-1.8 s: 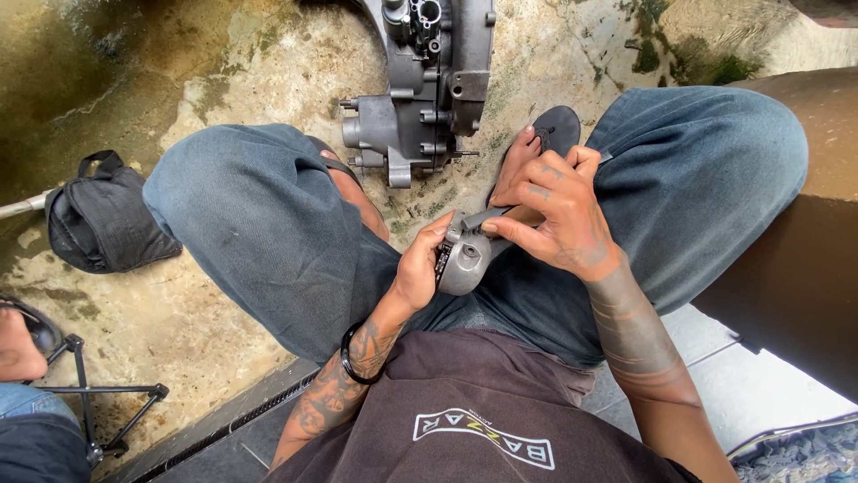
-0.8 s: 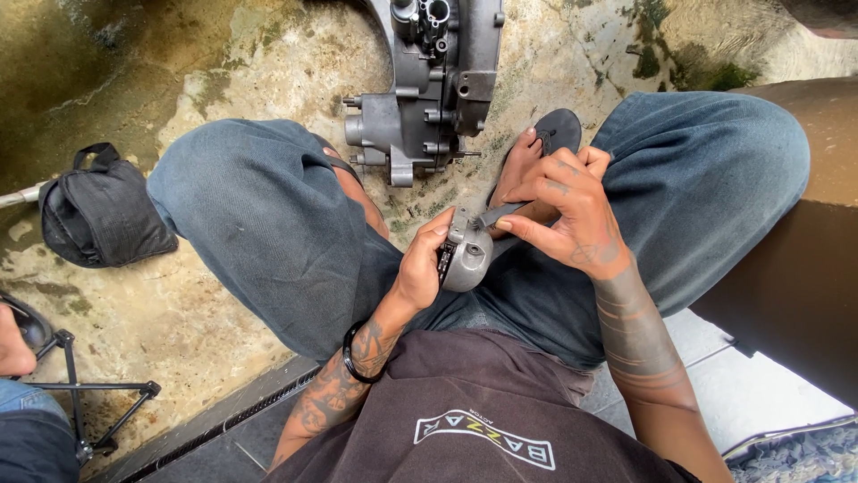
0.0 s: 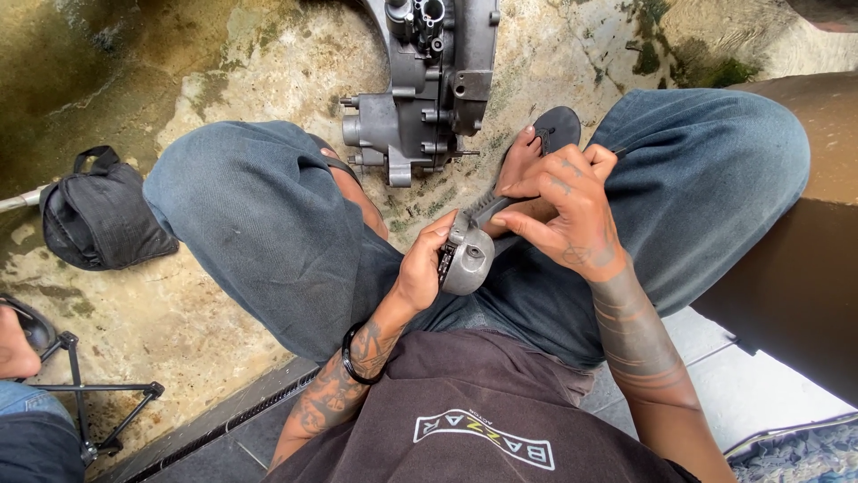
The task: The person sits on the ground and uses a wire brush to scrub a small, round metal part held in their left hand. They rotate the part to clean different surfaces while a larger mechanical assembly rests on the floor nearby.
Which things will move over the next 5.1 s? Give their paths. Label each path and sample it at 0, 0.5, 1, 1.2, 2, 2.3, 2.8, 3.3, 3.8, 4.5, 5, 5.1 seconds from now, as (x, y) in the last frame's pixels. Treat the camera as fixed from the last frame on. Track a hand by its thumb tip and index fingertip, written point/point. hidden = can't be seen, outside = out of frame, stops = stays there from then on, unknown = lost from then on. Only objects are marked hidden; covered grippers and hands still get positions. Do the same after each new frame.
round gray metal part: (465, 259) (462, 261) (460, 260) (456, 258) (457, 256) (463, 257) (467, 261) (467, 260) (468, 263) (473, 282) stops
dark-handled wire brush: (531, 182) (527, 186) (518, 200) (527, 191) (522, 185) (522, 193) (519, 212) (519, 209) (518, 218) (512, 230) (517, 226) (535, 209)
left hand: (461, 225)/(480, 197) (440, 224)/(468, 207) (438, 218)/(468, 209) (432, 218)/(463, 215) (433, 221)/(459, 208) (447, 228)/(479, 209) (447, 234)/(467, 211) (446, 231)/(463, 208) (449, 233)/(469, 210) (469, 254)/(499, 238) (466, 256)/(496, 257) (471, 254)/(501, 251)
right hand: (486, 215)/(500, 185) (482, 212)/(503, 188) (485, 213)/(490, 198) (494, 205)/(499, 190) (489, 205)/(490, 189) (489, 204)/(486, 189) (487, 221)/(479, 210) (489, 218)/(480, 205) (490, 226)/(483, 215) (492, 272)/(493, 245) (481, 271)/(494, 237) (485, 257)/(500, 226)

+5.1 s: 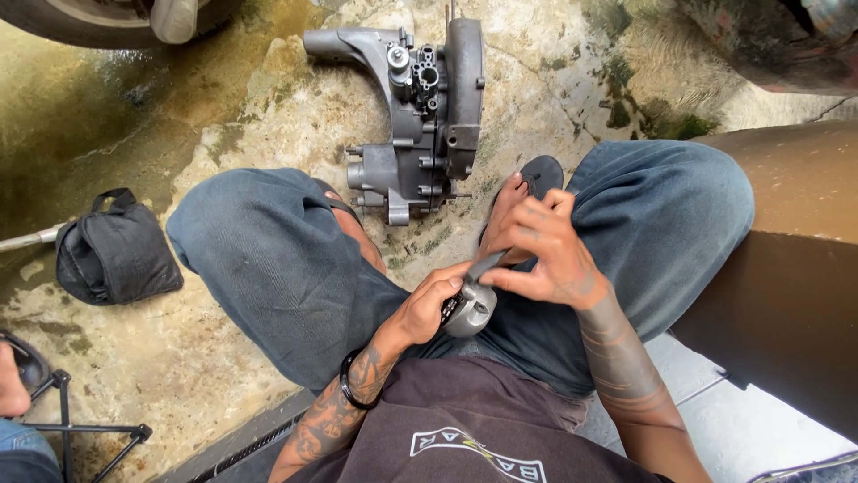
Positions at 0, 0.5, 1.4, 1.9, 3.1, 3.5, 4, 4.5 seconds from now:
round gray metal part: (468, 309) (465, 308) (450, 370) (459, 337) (470, 276) (453, 258) (461, 248) (469, 250)
dark-handled wire brush: (517, 239) (518, 241) (518, 295) (544, 248) (531, 197) (527, 180) (535, 168) (530, 176)
left hand: (462, 283)/(491, 280) (455, 283)/(479, 290) (431, 344)/(451, 360) (440, 307)/(463, 324) (451, 252)/(471, 267) (435, 239)/(460, 250) (441, 233)/(469, 237) (448, 230)/(473, 234)
right hand: (474, 282)/(487, 255) (468, 287)/(486, 255) (464, 355)/(493, 312) (482, 340)/(509, 277) (480, 259)/(508, 217) (466, 244)/(497, 208) (472, 222)/(505, 192) (472, 239)/(497, 203)

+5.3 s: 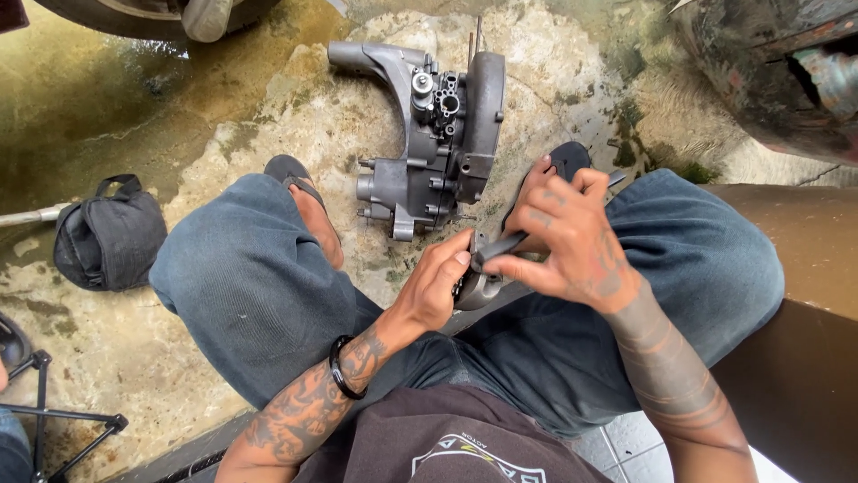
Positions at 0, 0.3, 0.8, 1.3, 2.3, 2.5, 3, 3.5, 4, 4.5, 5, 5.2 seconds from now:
dark-handled wire brush: (546, 220) (541, 227) (546, 218) (546, 217) (543, 220) (548, 216) (567, 207) (530, 229) (533, 228) (557, 212) (564, 205) (563, 206)
left hand: (461, 252)/(481, 266) (464, 255)/(486, 266) (457, 255)/(488, 258) (458, 257)/(488, 256) (460, 248)/(492, 253) (460, 245)/(495, 246) (460, 246)/(498, 247) (454, 257)/(483, 262) (451, 258)/(476, 264) (464, 255)/(482, 269) (462, 262)/(473, 276) (466, 262)/(476, 278)
right hand: (480, 279)/(510, 242) (480, 282)/(508, 246) (480, 270)/(512, 239) (480, 272)/(510, 238) (477, 277)/(508, 242) (482, 271)/(512, 238) (490, 247)/(530, 221) (479, 265)/(508, 238) (477, 272)/(507, 240) (485, 246)/(521, 227) stops

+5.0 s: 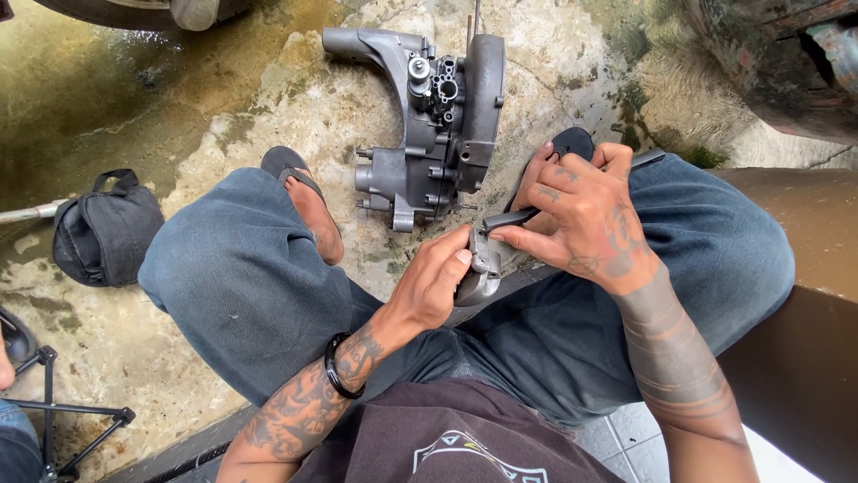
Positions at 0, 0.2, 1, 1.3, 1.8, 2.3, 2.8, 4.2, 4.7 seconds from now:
left hand: (463, 252)/(475, 266) (468, 252)/(478, 269) (471, 264)/(472, 276) (472, 268)/(468, 277) (476, 271)/(469, 278) (474, 268)/(465, 280) stops
right hand: (489, 227)/(534, 212) (489, 233)/(530, 216) (490, 253)/(522, 229) (492, 246)/(521, 224) (497, 241)/(526, 221) (499, 252)/(543, 224) (502, 253)/(550, 227) (489, 252)/(525, 223) (500, 245)/(527, 214)

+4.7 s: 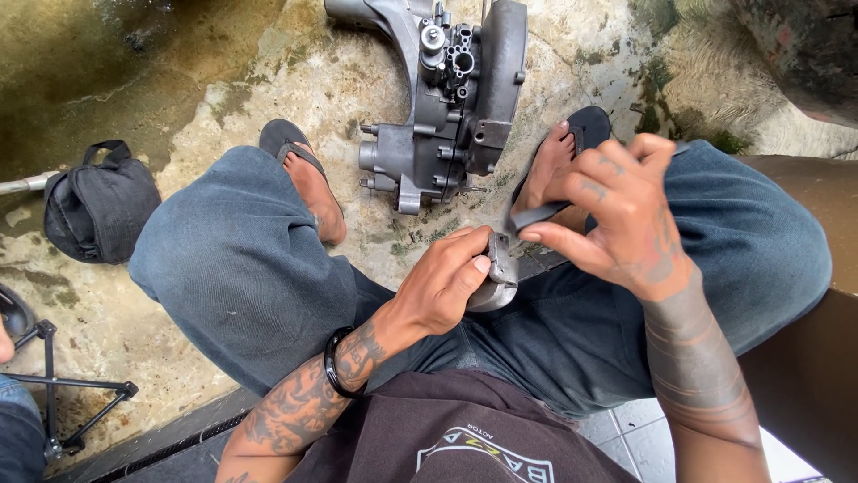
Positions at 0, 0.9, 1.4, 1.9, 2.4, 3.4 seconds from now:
dark-handled wire brush: (594, 188) (586, 197) (594, 191) (592, 190) (597, 187) (582, 201)
right hand: (519, 239)/(548, 204) (518, 246)/(548, 221) (517, 232)/(565, 221) (515, 231)/(567, 223) (515, 241)/(556, 217) (517, 268)/(537, 230)

